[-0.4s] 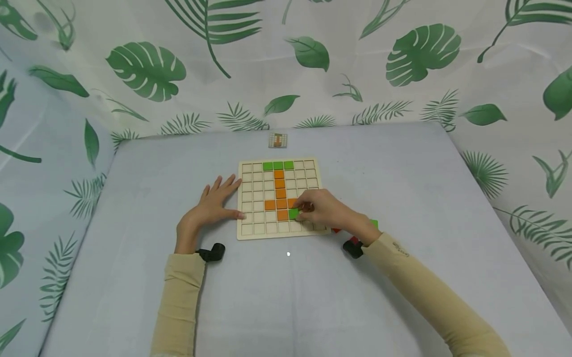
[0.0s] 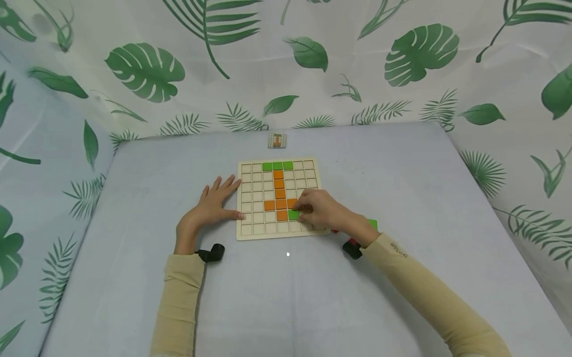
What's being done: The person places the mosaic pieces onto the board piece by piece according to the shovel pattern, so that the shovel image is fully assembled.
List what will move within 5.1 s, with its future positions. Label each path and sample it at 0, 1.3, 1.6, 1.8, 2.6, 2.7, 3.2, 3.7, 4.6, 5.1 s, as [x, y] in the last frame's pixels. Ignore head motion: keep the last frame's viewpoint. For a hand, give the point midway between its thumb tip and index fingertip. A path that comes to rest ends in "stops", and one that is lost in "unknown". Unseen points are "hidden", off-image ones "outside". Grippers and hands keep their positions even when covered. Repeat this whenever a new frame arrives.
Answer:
green square tile: [342, 218] [342, 218] [342, 218] [342, 218] [342, 217] [342, 217] [336, 216] [327, 217] [311, 220] [302, 220]
right hand: [305, 215] [333, 215] [343, 217] [348, 218] [350, 220] [350, 219] [345, 215] [340, 215] [324, 220] [314, 220]

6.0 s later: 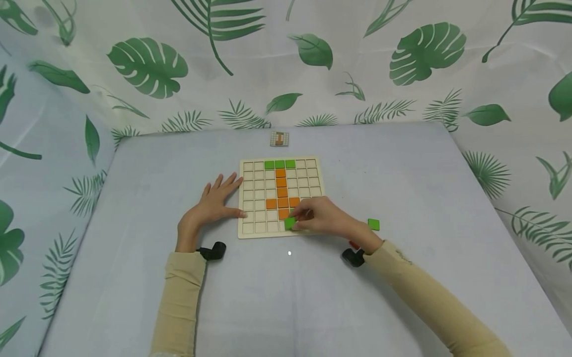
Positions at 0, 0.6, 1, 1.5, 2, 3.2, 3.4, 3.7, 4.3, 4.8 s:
right hand: [301, 224] [296, 226] [296, 226] [296, 227] [299, 225] [335, 218] [341, 218] [351, 220] [370, 220] [379, 224]

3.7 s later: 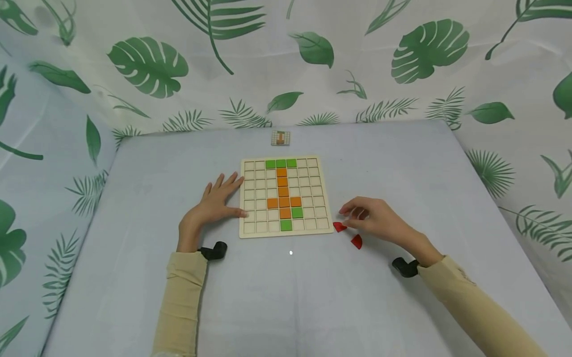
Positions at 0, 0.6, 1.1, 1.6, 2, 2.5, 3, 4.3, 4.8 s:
green square tile: hidden hidden [375, 223] [371, 219] [365, 214] [360, 213] [355, 210] [334, 208] [321, 208]
right hand: [352, 219] [372, 219] [381, 223] [377, 222] [369, 214] [370, 212] [368, 210] [346, 208] [333, 209]

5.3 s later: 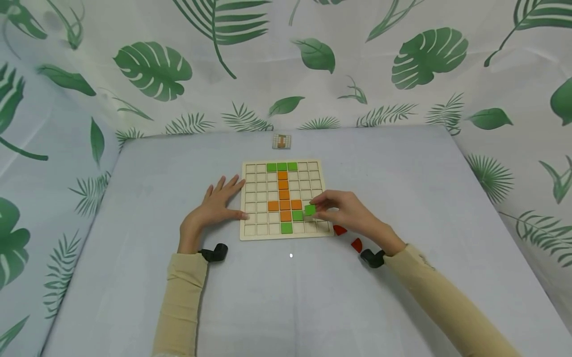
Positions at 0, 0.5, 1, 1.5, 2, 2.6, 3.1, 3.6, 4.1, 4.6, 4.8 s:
green square tile: [310, 210] [302, 212] [296, 215] [286, 217] [277, 217] stops
right hand: [321, 211] [313, 213] [307, 216] [297, 218] [287, 217] [283, 218] [285, 218] [287, 216] [294, 211] [309, 212] [315, 213]

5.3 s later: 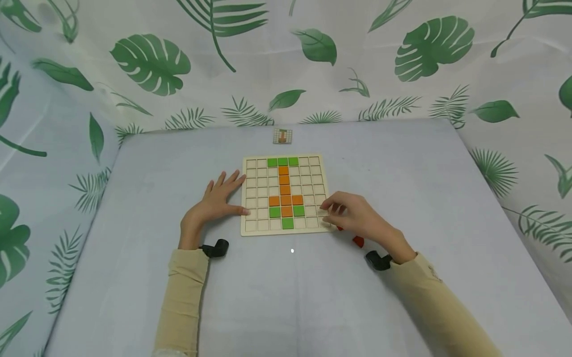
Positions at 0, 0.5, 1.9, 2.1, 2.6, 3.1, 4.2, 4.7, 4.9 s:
red quarter-circle tile: [341, 228] [341, 228] [335, 221] [333, 217] [324, 212] [311, 211] [289, 213] [286, 213] [283, 216]
right hand: [333, 215] [346, 220] [342, 223] [340, 220] [331, 215] [319, 213] [297, 215] [293, 214] [290, 215]

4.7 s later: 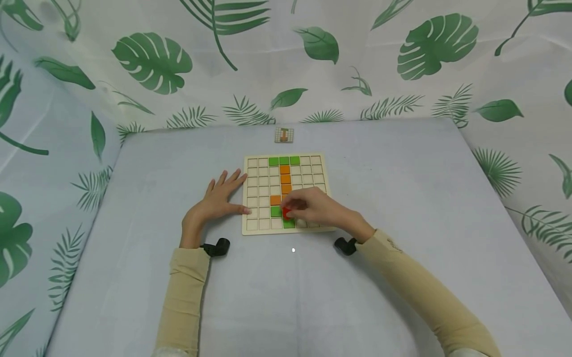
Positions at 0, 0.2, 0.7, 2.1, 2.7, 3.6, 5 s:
red quarter-circle tile: [287, 212] [284, 215] [278, 218] stops
right hand: [294, 213] [291, 214] [285, 219] [285, 224] [295, 220] [326, 222] [366, 237]

